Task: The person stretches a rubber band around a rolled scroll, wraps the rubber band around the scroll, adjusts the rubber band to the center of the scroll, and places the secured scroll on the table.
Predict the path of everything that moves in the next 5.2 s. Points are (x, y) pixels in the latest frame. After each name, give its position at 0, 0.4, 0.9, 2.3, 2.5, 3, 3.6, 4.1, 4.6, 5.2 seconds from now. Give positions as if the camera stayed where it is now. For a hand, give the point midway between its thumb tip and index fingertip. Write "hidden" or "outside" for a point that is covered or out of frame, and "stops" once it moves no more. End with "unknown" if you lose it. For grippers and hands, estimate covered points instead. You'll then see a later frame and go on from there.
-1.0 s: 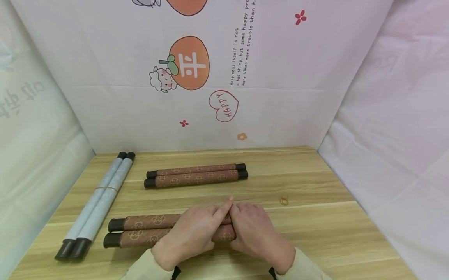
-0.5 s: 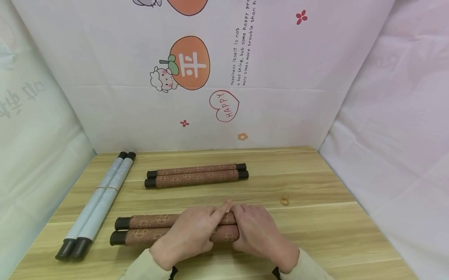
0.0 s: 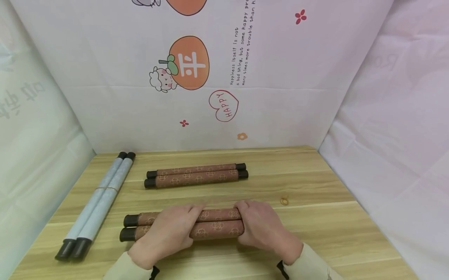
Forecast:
brown patterned scroll: (194, 225) (197, 224) (196, 224) (198, 225) (198, 225) (201, 226) (205, 226) (201, 225) stops
left hand: (202, 221) (189, 221) (188, 222) (191, 223) (192, 224) (194, 225) (196, 227) (193, 225) stops
right hand: (244, 223) (245, 221) (250, 220) (244, 223) (243, 223) (239, 223) (234, 226) (238, 221) (251, 219) (246, 221)

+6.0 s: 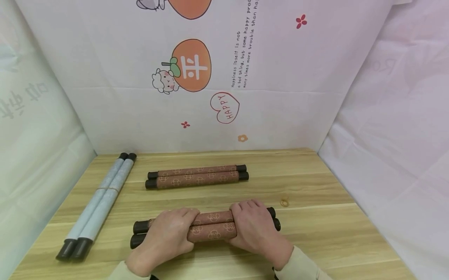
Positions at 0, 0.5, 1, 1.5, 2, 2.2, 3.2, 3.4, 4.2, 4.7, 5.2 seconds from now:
right hand: (236, 225) (231, 228) (228, 230) (241, 222) (247, 221) (246, 221) (241, 225) (238, 225) (233, 227) (231, 228) (244, 223)

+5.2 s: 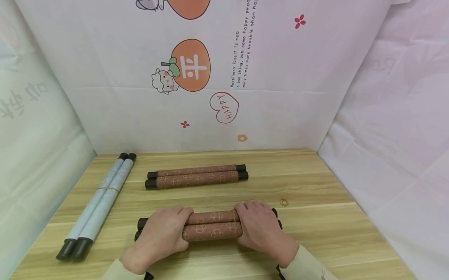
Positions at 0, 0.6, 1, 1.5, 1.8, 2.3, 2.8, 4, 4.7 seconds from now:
brown patterned scroll: (208, 226) (211, 225) (211, 224) (214, 225) stops
right hand: (243, 222) (244, 222) (241, 224) (234, 225) (230, 224) (227, 228) (231, 224) (237, 225) (232, 227)

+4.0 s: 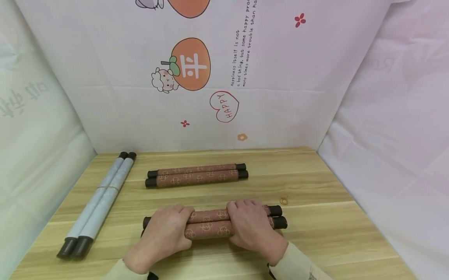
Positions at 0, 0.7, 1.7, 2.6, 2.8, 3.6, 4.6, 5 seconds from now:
right hand: (237, 224) (232, 226) (224, 228) (218, 230) (222, 227) (233, 228) (224, 232) (222, 232)

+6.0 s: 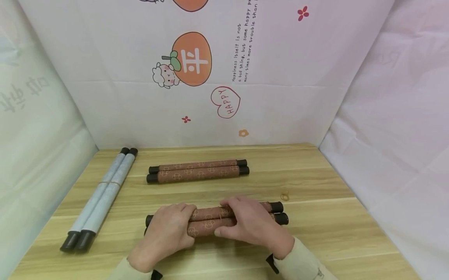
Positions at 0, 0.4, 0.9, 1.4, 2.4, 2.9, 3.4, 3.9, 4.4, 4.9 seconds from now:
brown patterned scroll: (216, 221) (215, 217) (215, 216) (216, 212) (192, 195) (168, 184) (145, 183) (130, 185) (127, 187) (126, 190)
tan rubber band: (220, 218) (215, 215) (215, 213) (216, 211) (192, 194) (168, 181) (150, 177) (134, 174) (132, 176) (132, 180)
left hand: (196, 224) (196, 218) (198, 218) (200, 217) (177, 209) (158, 199) (139, 196) (129, 197) (129, 201) (129, 204)
right hand: (222, 218) (226, 215) (230, 213) (230, 211) (238, 200) (242, 200) (243, 199) (243, 201) stops

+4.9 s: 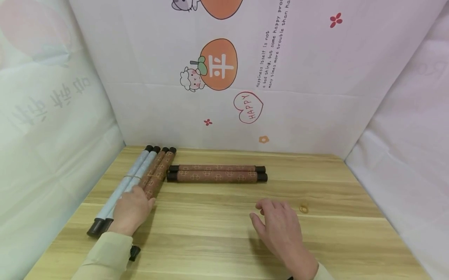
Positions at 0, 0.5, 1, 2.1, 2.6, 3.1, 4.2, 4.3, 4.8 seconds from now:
left hand: (149, 199) (150, 198) (150, 204) (151, 206) (168, 196) (204, 202) (225, 219) stops
right hand: (259, 212) (258, 214) (258, 215) (260, 215) (270, 205) (283, 200) (299, 211) stops

